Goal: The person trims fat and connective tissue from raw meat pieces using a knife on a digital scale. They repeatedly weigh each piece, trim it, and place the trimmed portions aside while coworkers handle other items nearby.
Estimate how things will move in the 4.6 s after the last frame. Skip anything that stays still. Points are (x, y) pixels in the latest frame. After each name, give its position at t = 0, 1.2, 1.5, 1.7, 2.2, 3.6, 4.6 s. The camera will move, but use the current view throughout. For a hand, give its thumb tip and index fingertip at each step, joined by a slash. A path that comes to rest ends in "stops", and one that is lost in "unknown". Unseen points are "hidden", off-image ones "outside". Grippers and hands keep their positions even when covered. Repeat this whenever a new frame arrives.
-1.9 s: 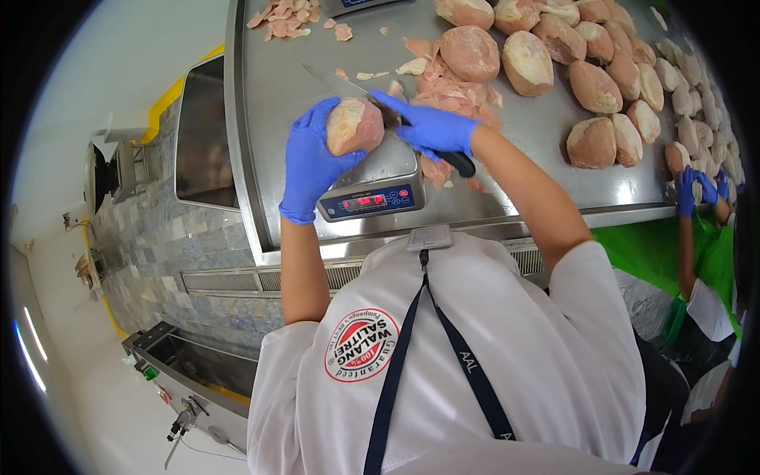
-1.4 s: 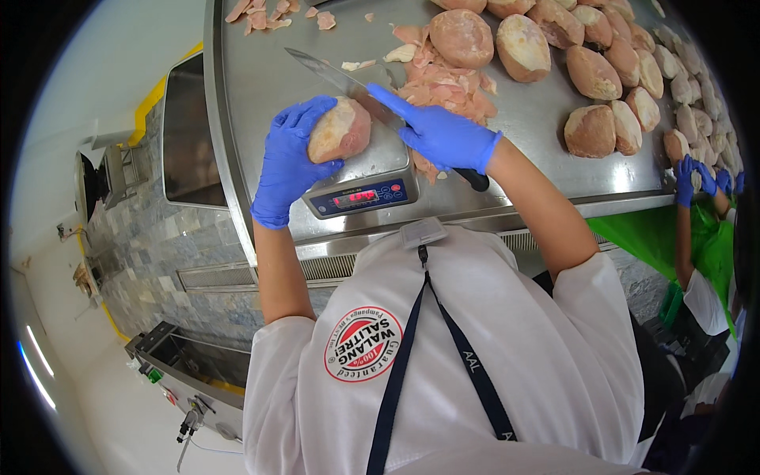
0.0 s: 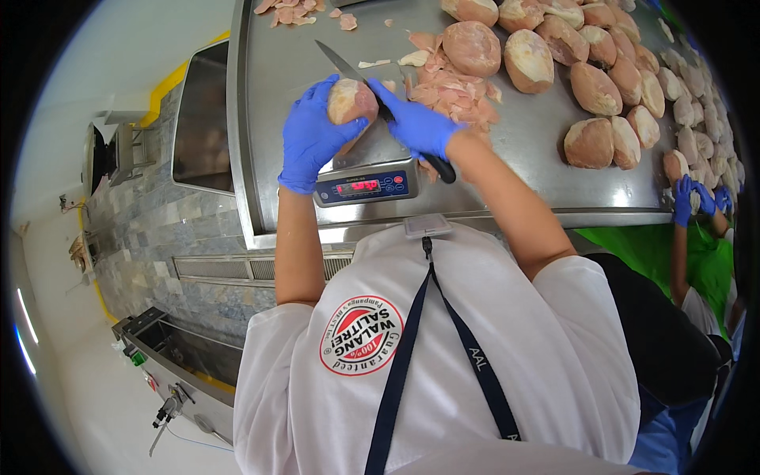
black-handled knife: (380, 103) (465, 121) (467, 128) (440, 123) (410, 109) (406, 134) (457, 109)
oval meat piece with pale fat: (351, 109) (335, 124) (335, 124) (335, 124) (347, 118) (347, 118) (337, 117)
left hand: (364, 121)/(334, 80) (265, 181)/(243, 165) (283, 162)/(268, 151) (331, 109)/(312, 97) (329, 92)/(319, 78) (345, 96)/(317, 84) (284, 138)/(265, 124)
right hand: (392, 123)/(375, 81) (478, 153)/(478, 104) (473, 152)/(473, 106) (453, 154)/(451, 101) (414, 164)/(416, 109) (407, 157)/(412, 105) (471, 132)/(479, 95)

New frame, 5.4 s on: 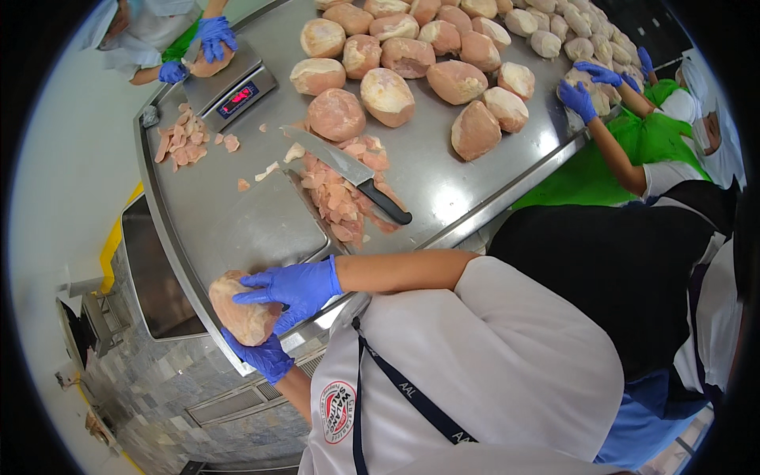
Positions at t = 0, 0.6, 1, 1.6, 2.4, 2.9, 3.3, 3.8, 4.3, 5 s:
black-handled knife: (350, 172) (350, 172) (350, 172) (350, 172) (350, 174) (363, 170) (366, 163) (282, 273) (259, 262) (251, 222)
oval meat piece with pale fat: (243, 308) (153, 264) hidden hidden hidden hidden hidden hidden hidden hidden
round pink meat piece: (336, 115) (335, 112) (333, 115) (316, 133) (244, 279) (244, 279) (244, 279) (269, 232) stops
left hand: (222, 329)/(229, 306) outside/(129, 468) outside (226, 238)/(216, 219) (223, 439)/(192, 415) outside (140, 414)/(129, 379) (263, 247)/(237, 217) (269, 254)/(243, 220) (258, 243)/(239, 213)
right hand: (280, 335)/(236, 298) (331, 128)/(351, 97) (327, 113)/(347, 95) (329, 129)/(327, 104) (377, 216)/(367, 170) (385, 202)/(374, 161) (356, 181)/(368, 149) (327, 263)/(307, 219) (290, 262)/(267, 215) (265, 231)/(257, 195)

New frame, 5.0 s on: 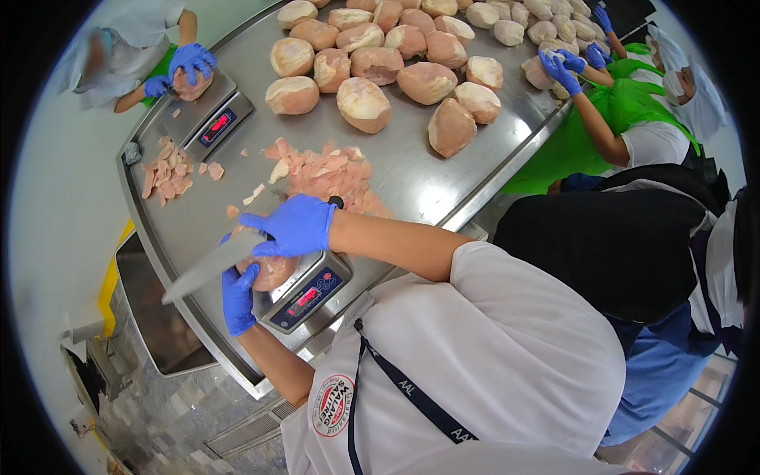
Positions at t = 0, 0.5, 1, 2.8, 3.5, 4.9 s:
black-handled knife: (246, 243) (283, 227) (248, 241) (265, 245) (275, 245) (309, 199)
round pink meat piece: (266, 258) (278, 252) (280, 258) (272, 249) (268, 240) (278, 245)
left hand: (255, 266)/(232, 239) (281, 259)/(239, 243) (285, 268)/(249, 230) (287, 253)/(242, 230) (287, 263)/(242, 224) (247, 238)/(243, 227)
right hand: (260, 252)/(248, 218) (317, 232)/(306, 210) (282, 239)/(269, 216) (304, 257)/(294, 211) (308, 244)/(290, 201) (322, 196)/(315, 213)

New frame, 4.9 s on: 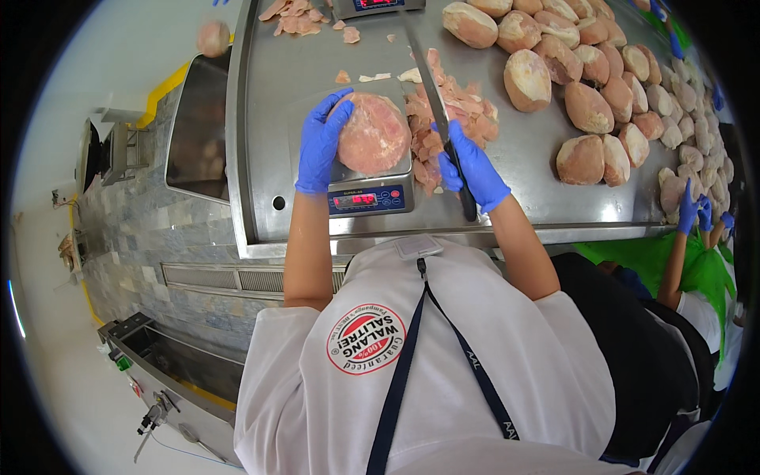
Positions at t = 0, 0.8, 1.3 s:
black-handled knife: (439, 116) (364, 146) (368, 101)
left hand: (352, 107)/(352, 96) (344, 96)/(359, 89) (334, 103)/(338, 94)
right hand: (450, 123)/(428, 133) (394, 162)/(394, 107) (384, 128)/(404, 87)

